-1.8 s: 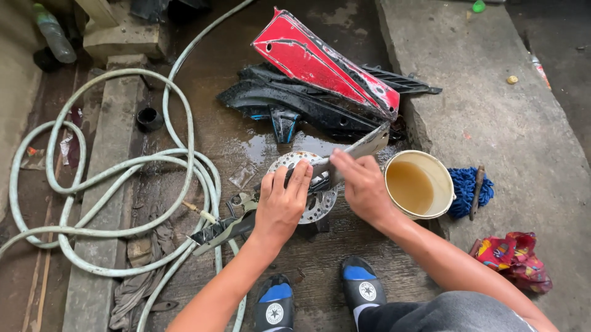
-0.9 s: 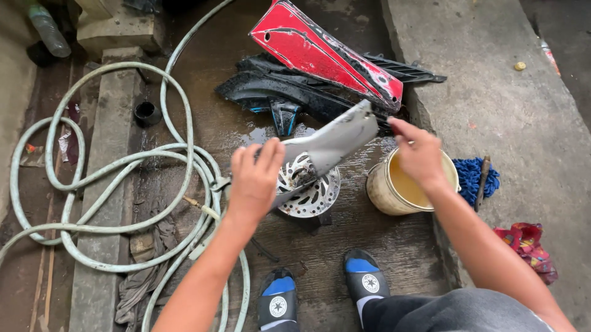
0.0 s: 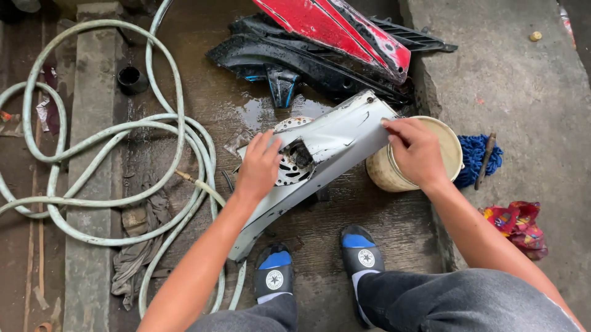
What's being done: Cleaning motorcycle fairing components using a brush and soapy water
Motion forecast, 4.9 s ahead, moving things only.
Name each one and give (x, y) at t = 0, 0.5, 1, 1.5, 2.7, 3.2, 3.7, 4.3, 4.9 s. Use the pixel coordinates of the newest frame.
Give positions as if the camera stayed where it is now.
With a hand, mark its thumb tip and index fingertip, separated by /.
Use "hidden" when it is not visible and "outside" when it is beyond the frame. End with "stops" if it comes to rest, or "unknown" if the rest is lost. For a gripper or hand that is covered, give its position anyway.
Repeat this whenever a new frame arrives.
white motorcycle fairing panel: (314, 161) (295, 162) (256, 168) (244, 155) (248, 162) stops
left hand: (282, 154)/(280, 138) (302, 196)/(307, 161) (258, 195)/(270, 169) (276, 181)/(267, 138) (311, 210)/(316, 170) stops
right hand: (389, 138)/(382, 124) (376, 146)/(368, 136) (348, 176)/(331, 173) (331, 187)/(314, 183) (353, 180)/(335, 181) (348, 183)/(341, 184) (348, 176)/(343, 178) (350, 179)/(343, 180) (347, 167)/(336, 167)

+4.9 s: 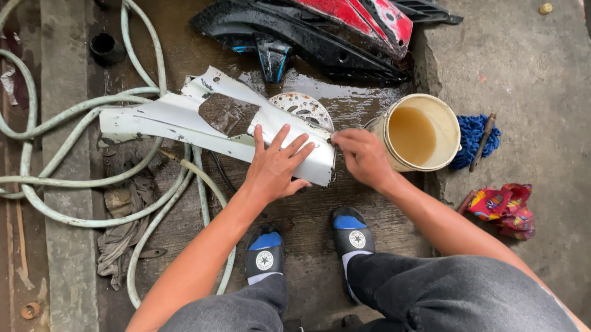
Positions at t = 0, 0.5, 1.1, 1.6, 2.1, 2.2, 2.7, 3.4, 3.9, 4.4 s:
right hand: (344, 142)/(332, 143) (332, 138)/(318, 139) (318, 130)/(307, 129) (327, 134)/(318, 133) (341, 153)/(330, 152) (341, 145)/(331, 144) (344, 166)/(329, 168) (347, 153)/(339, 153) (350, 159)/(343, 159) (345, 176)/(337, 175)

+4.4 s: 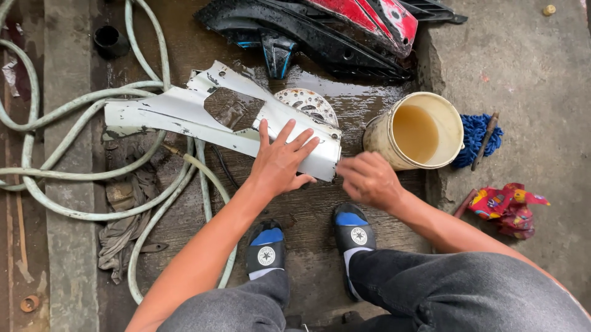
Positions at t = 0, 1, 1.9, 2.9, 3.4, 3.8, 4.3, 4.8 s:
white motorcycle fairing panel: (236, 134) (236, 134) (236, 133) (270, 98) (291, 97) (298, 104) stops
folded reddish-brown sandpaper: hidden hidden hidden (338, 156) (318, 159) (324, 139) hidden hidden
left hand: (311, 179)/(317, 140) (312, 180)/(317, 139) (311, 178)/(316, 138) (280, 150)/(281, 106) (300, 145)/(303, 118) (298, 185)/(301, 127) (301, 188)/(294, 114) (298, 187)/(294, 113)
right hand: (346, 172)/(338, 170) (346, 183)/(336, 183) (345, 161)/(333, 162) (346, 158)/(339, 157) (327, 161)/(320, 162) (333, 139)/(324, 139) (328, 144)/(318, 145) (326, 140)/(316, 141)

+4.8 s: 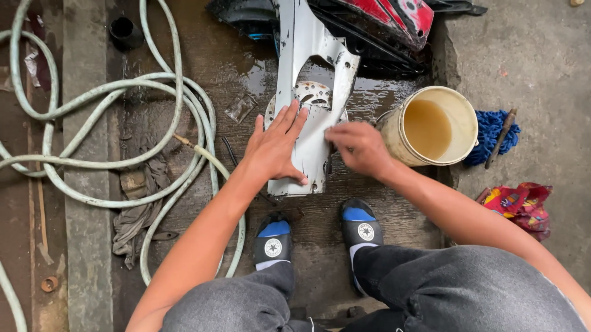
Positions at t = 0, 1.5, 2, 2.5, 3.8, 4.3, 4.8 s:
right hand: (336, 138)/(325, 138) (334, 161)/(324, 163) (335, 159)/(324, 162) (333, 170)/(318, 175) (332, 192)/(319, 196) (342, 174)/(329, 176) (343, 161)/(326, 165)

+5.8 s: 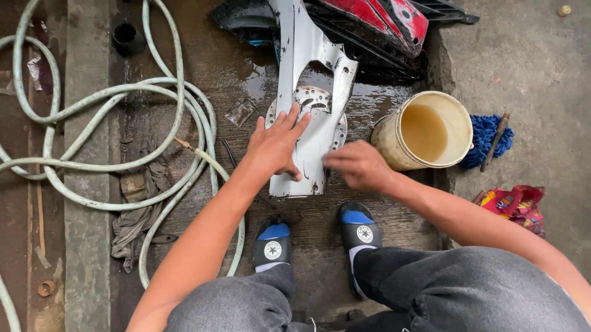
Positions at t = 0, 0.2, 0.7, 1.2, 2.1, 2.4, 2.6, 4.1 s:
folded reddish-brown sandpaper: hidden hidden hidden (309, 138) (278, 122) (285, 123) (288, 119) (268, 113)
left hand: (297, 181)/(307, 115) (296, 181)/(306, 115) (298, 180)/(308, 115) (323, 155)/(315, 138) (294, 151)/(283, 123) (299, 150)/(283, 135) (301, 145)/(284, 135) (284, 129)/(274, 130)
right hand: (339, 159)/(323, 164) (338, 155)/(320, 158) (328, 179)/(320, 179) (312, 139)/(308, 124) (398, 100)/(388, 109) (314, 120)/(304, 128) (368, 99)/(360, 103) (419, 115)/(411, 124)

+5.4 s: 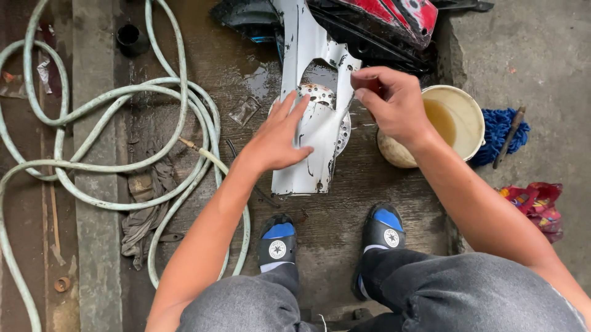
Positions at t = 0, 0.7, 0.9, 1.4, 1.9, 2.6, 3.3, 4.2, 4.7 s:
folded reddish-brown sandpaper: (366, 84) hidden hidden hidden hidden hidden (327, 146) (331, 148) hidden
left hand: (309, 151)/(305, 98) (316, 167)/(300, 113) (316, 168)/(300, 113) (316, 170)/(300, 113) (299, 182)/(303, 111) (298, 184)/(302, 112) (297, 182)/(300, 109) stops
right hand: (358, 94)/(355, 77) (330, 137)/(318, 135) (329, 135)/(317, 133) (340, 122)/(323, 116) (328, 141)/(311, 140) (331, 147)/(315, 145) (319, 169)/(304, 170) (331, 172)/(312, 172) (322, 190)/(304, 187)

